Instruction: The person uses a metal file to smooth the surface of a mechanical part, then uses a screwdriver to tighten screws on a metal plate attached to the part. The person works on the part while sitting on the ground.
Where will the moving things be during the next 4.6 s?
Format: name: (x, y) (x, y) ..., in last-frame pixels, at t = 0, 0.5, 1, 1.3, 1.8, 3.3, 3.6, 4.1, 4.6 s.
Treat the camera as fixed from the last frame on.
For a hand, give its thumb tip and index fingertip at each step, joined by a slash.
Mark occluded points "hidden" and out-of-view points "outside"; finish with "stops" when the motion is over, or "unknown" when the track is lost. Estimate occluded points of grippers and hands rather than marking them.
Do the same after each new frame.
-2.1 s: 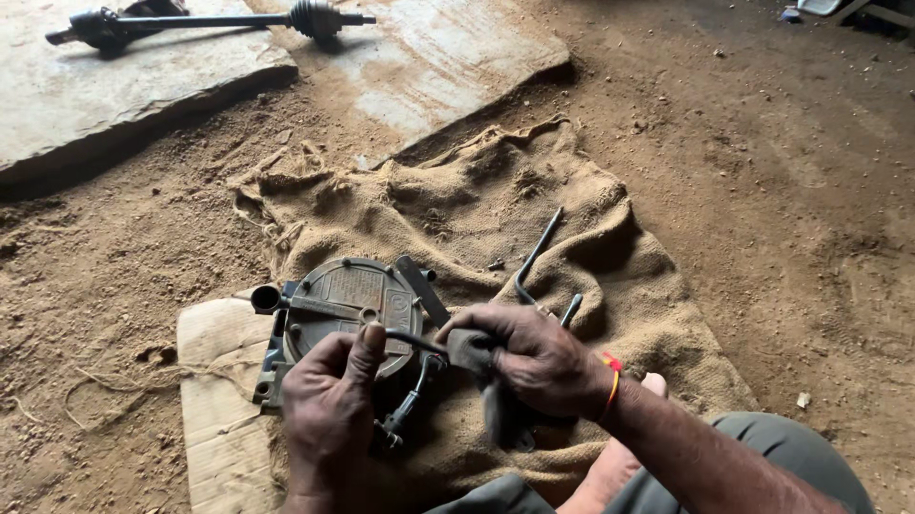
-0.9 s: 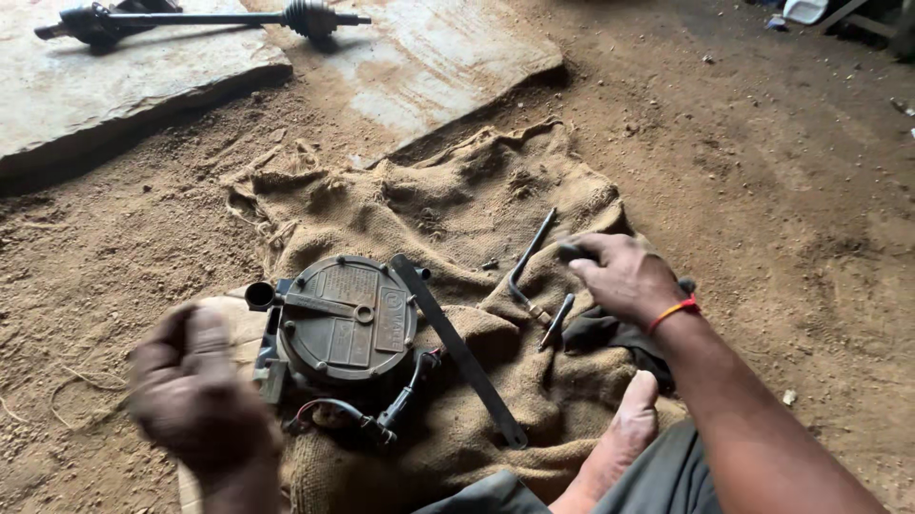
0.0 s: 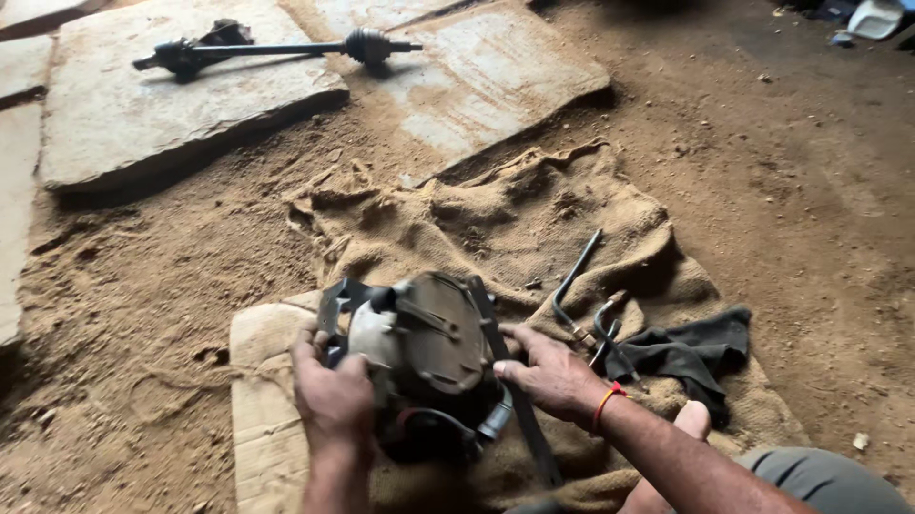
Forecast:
round metal housing with bracket plate: (410, 350) (469, 332) (442, 333) (442, 336) (451, 333) (451, 344) stops
small thin metal file: (603, 347) (603, 347) (603, 347) (581, 361) (584, 362) hidden hidden hidden hidden
left hand: (353, 355)/(318, 322) (429, 347)/(372, 298) (367, 329)/(352, 315) (362, 319)/(384, 322) (372, 324)/(387, 325) (398, 324)/(420, 321) (405, 326)/(427, 329) (403, 321)/(420, 321) (401, 324)/(419, 324)
right hand: (499, 369)/(500, 332) (522, 369)/(510, 339) (599, 289)/(598, 284) (584, 346)/(580, 336) (604, 353)/(580, 334) (429, 294)/(436, 292) (433, 302)/(441, 296) (446, 296)/(439, 275) (451, 322)/(450, 304)

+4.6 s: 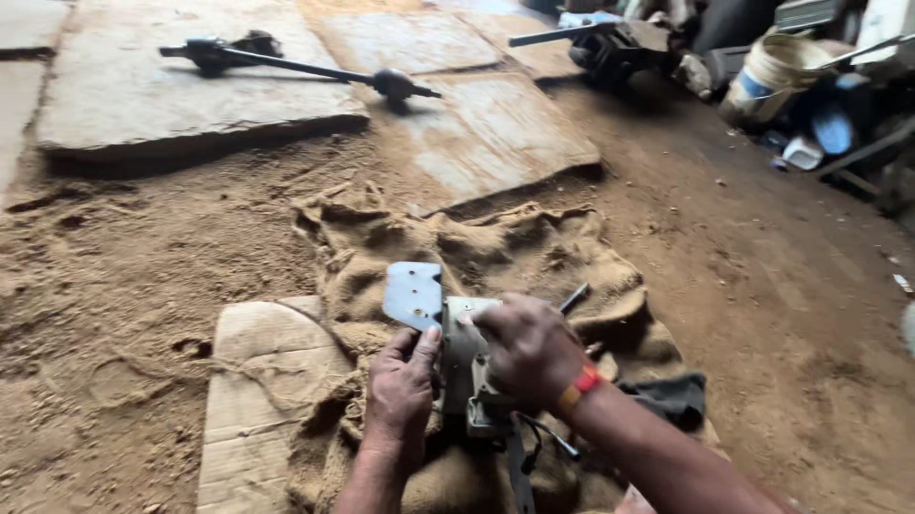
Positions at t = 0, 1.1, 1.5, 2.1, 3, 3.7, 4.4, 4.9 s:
small thin metal file: hidden hidden hidden (483, 309) hidden (451, 333) (469, 327) (488, 347)
right hand: (480, 333)/(479, 316) (487, 310)/(492, 307) (481, 323)/(476, 317) (506, 311)/(491, 306) (461, 311)/(456, 304) (465, 333)/(451, 316) (482, 297)/(482, 291) (520, 355)/(508, 338)

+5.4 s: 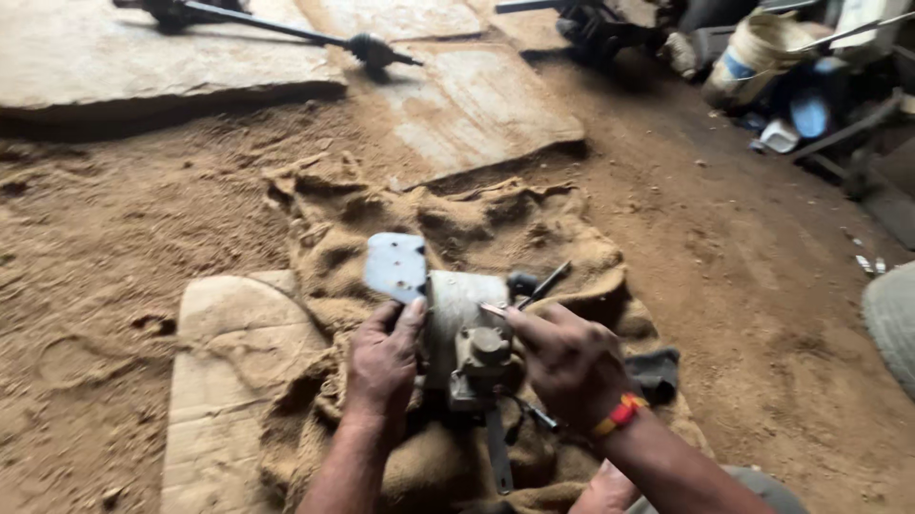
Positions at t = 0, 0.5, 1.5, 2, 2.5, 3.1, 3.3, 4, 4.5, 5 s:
small thin metal file: (496, 310) (486, 296) (491, 323) (466, 291) (483, 313) (451, 283) (450, 280) (463, 309) (477, 316) (474, 310)
right hand: (528, 334)/(507, 313) (501, 315)/(502, 305) (508, 335)/(483, 311) (502, 322)/(492, 308) (474, 325)/(467, 304) (470, 293)/(468, 279) (481, 290)/(481, 289) (486, 318)/(482, 310) (496, 330)/(493, 317) (515, 332)/(497, 312)

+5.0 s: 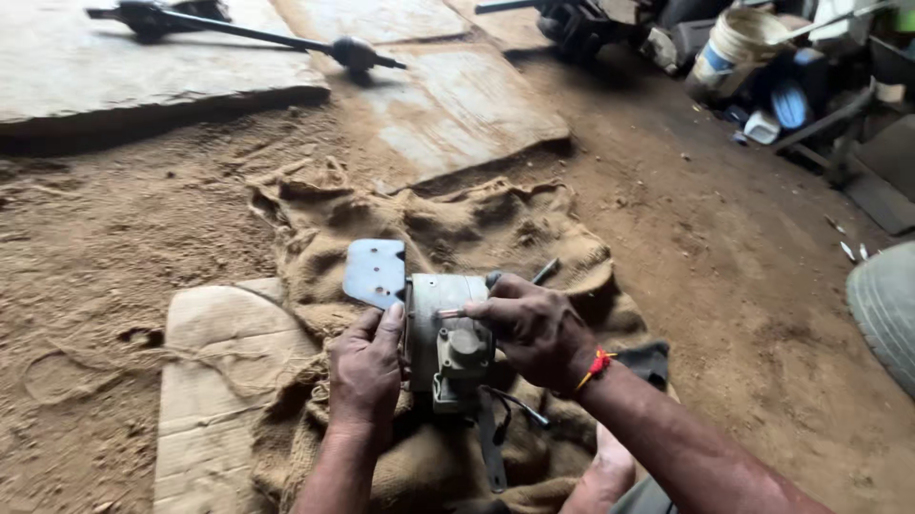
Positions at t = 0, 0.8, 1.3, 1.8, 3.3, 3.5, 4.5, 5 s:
round metal housing with bracket plate: (446, 334) (451, 330) (452, 328) (459, 331) (449, 332) (448, 315) (457, 333) (450, 338)
small thin metal file: (455, 313) (490, 320) (501, 320) (517, 347) (504, 310) (506, 298) (504, 307) (492, 316)
right hand: (496, 332)/(478, 314) (517, 353)/(506, 333) (525, 353)/(523, 340) (517, 355)/(516, 335) (523, 330)/(526, 322) (520, 337)/(525, 330) (504, 329)/(503, 322) (510, 317)/(511, 308)

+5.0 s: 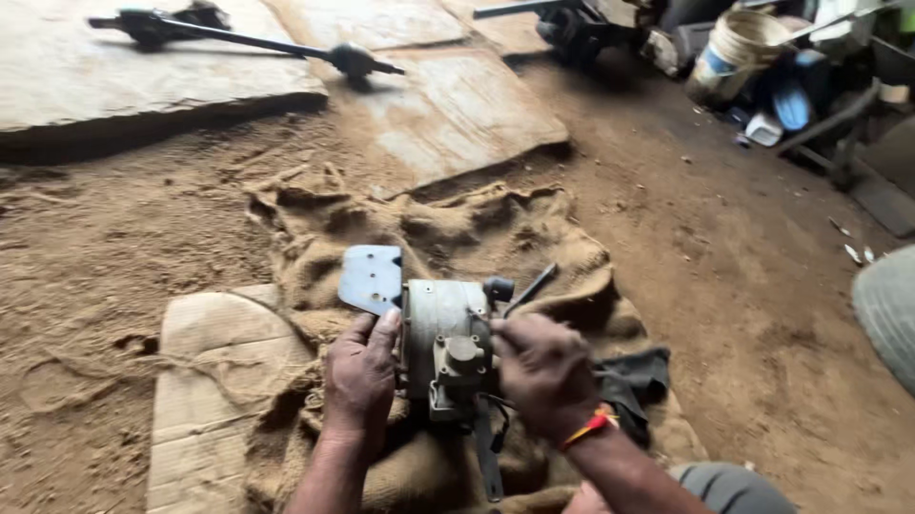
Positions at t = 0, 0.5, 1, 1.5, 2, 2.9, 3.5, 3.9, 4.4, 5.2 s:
small thin metal file: (485, 318) (484, 307) (497, 317) (492, 333) (460, 300) (426, 285) (430, 289) (432, 292) (454, 314) (484, 339)
right hand: (503, 319)/(504, 311) (508, 325)/(506, 311) (505, 329)/(508, 327) (506, 351)/(500, 340) (495, 322)/(468, 301) (451, 290)/(445, 292) (459, 270)/(437, 271) (449, 287)/(439, 286) (484, 340)/(481, 327) (515, 345)/(482, 332)

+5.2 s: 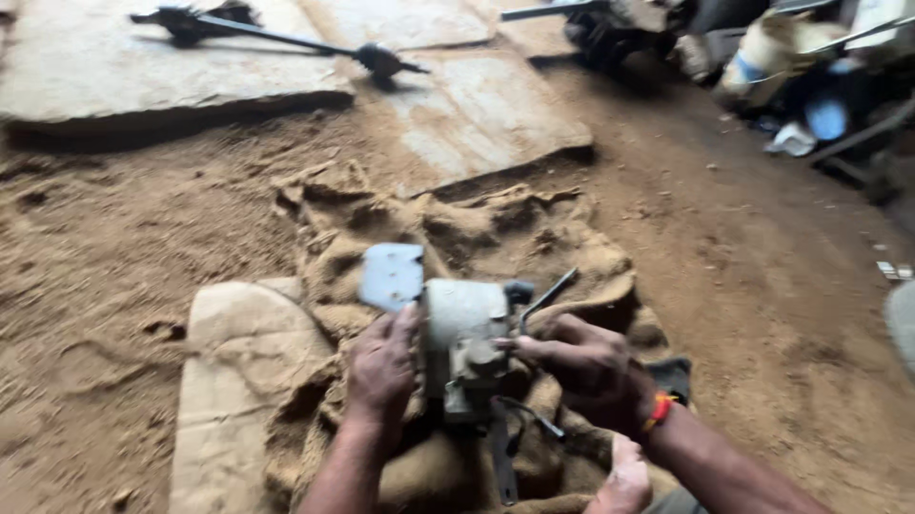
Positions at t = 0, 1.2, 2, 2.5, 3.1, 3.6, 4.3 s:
small thin metal file: (506, 343) (512, 348) (513, 344) (505, 330) (512, 395) (517, 340) (511, 353)
left hand: (410, 302)/(427, 322) (418, 303)/(435, 315) (398, 303)/(416, 298) (397, 304)/(420, 308) (394, 307)/(420, 312) (394, 311)/(417, 315) (389, 308)/(409, 316)
right hand: (537, 349)/(504, 335) (521, 360)/(514, 331) (531, 356)/(522, 352) (529, 353)/(527, 357) (522, 389)/(527, 391) (538, 360)/(548, 365) (542, 382)/(546, 381)

